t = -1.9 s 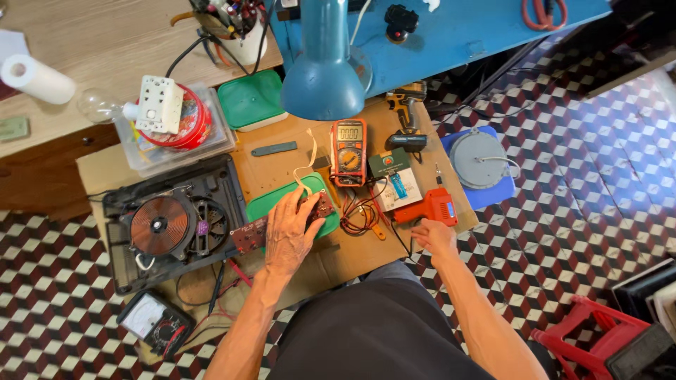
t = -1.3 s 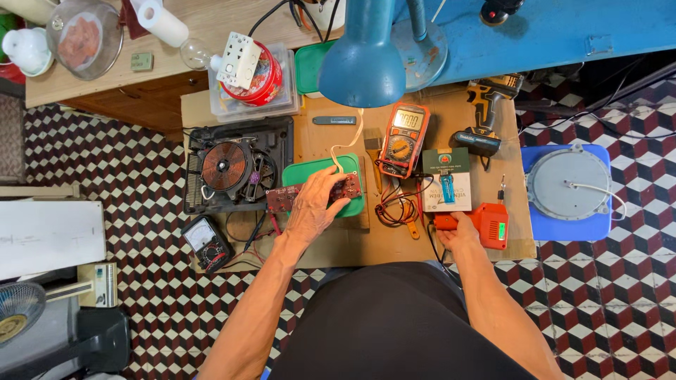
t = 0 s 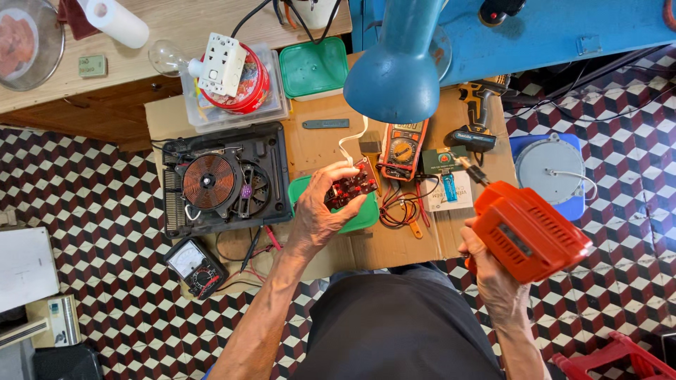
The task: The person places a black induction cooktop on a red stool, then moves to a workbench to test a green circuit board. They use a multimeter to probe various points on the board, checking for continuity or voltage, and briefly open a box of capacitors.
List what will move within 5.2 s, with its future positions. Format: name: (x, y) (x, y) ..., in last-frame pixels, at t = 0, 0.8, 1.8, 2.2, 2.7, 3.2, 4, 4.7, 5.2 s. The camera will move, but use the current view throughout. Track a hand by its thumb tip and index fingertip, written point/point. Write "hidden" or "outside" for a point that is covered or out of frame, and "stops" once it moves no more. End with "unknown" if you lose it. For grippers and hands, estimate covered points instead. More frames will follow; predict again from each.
orange soldering gun: (525, 232) (539, 188) (471, 215) (482, 210) stops
red-brown display circuit board: (346, 187) (323, 193) (317, 197) (315, 201) (318, 194) (323, 194) (322, 197) (324, 189) (322, 190)
orange digital multimeter: (402, 148) (402, 148) (402, 148) (402, 133) (544, 72) outside outside stops
white printed tea box cover: hidden hidden hidden hidden (410, 148) (410, 148) (420, 140) (431, 131) (485, 141)
left hand: (363, 200)/(354, 171) (363, 198)/(364, 174) (358, 209)/(356, 178) (361, 208)/(351, 175) (362, 202)/(353, 168) (366, 198)/(356, 168) (365, 202)/(352, 169) (369, 191)/(353, 160) (443, 138)/(462, 133)
right hand: (470, 233)/(474, 225) (522, 207)/(546, 204) (478, 212)/(504, 197) (385, 145)/(429, 127) (512, 87)/(565, 69) (549, 7)/outside (392, 139)/(411, 121) (432, 141)/(442, 118) (477, 164)/(521, 122)

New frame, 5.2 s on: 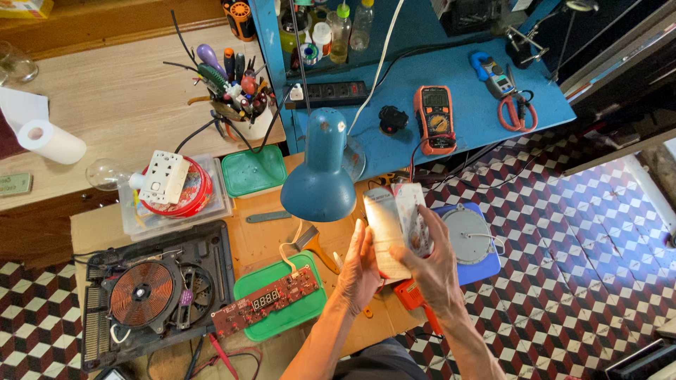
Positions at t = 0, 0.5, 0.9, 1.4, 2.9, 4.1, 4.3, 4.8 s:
white printed tea box cover: (398, 230) (404, 224) (408, 227) (417, 235) (438, 231) (489, 101) (489, 101) (487, 92)
open cardboard box with solder spools: hidden hidden hidden hidden hidden (396, 177) (399, 171) (410, 166)
small black device with red spot: (392, 119) (392, 119) (392, 119) (392, 119) (392, 119) (402, 110) (410, 91) (400, 86)
left hand: (366, 230)/(384, 221) (370, 226)/(396, 219) (373, 225)/(398, 218) (385, 236)/(402, 213) (399, 221)/(428, 220) (373, 183)/(386, 179) (378, 171)/(390, 168) (397, 169)/(396, 165)
right hand: (397, 252)/(424, 209) (397, 244)/(432, 209) (397, 245)/(437, 209) (407, 241)/(441, 209) (423, 234)/(473, 209) (399, 116)/(406, 93) (406, 100)/(417, 73) (464, 105)/(499, 77)

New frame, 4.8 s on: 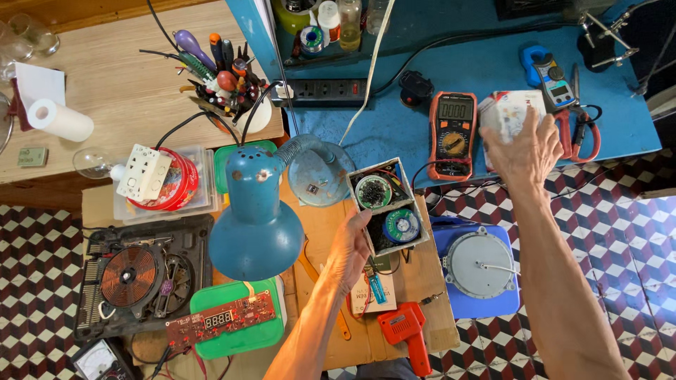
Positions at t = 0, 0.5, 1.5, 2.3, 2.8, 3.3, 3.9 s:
white printed tea box cover: (511, 121) (508, 220) (414, 281) (417, 270) (417, 276) (410, 270) hidden
open cardboard box with solder spools: (387, 207) (407, 231) (379, 257) (382, 271) (380, 272) (379, 271) (382, 300)
left hand: (365, 212)/(374, 199) (377, 226)/(392, 192) (346, 247)/(373, 244) (357, 264)/(364, 251) (350, 258)/(354, 263) (351, 253)/(348, 251) (332, 256)/(357, 262)
right hand: (483, 131)/(537, 101) (533, 231)/(524, 217) (419, 267)/(397, 250) (420, 267)/(397, 248) (426, 260)/(395, 249) (412, 263)/(387, 249) (401, 289)/(373, 272)

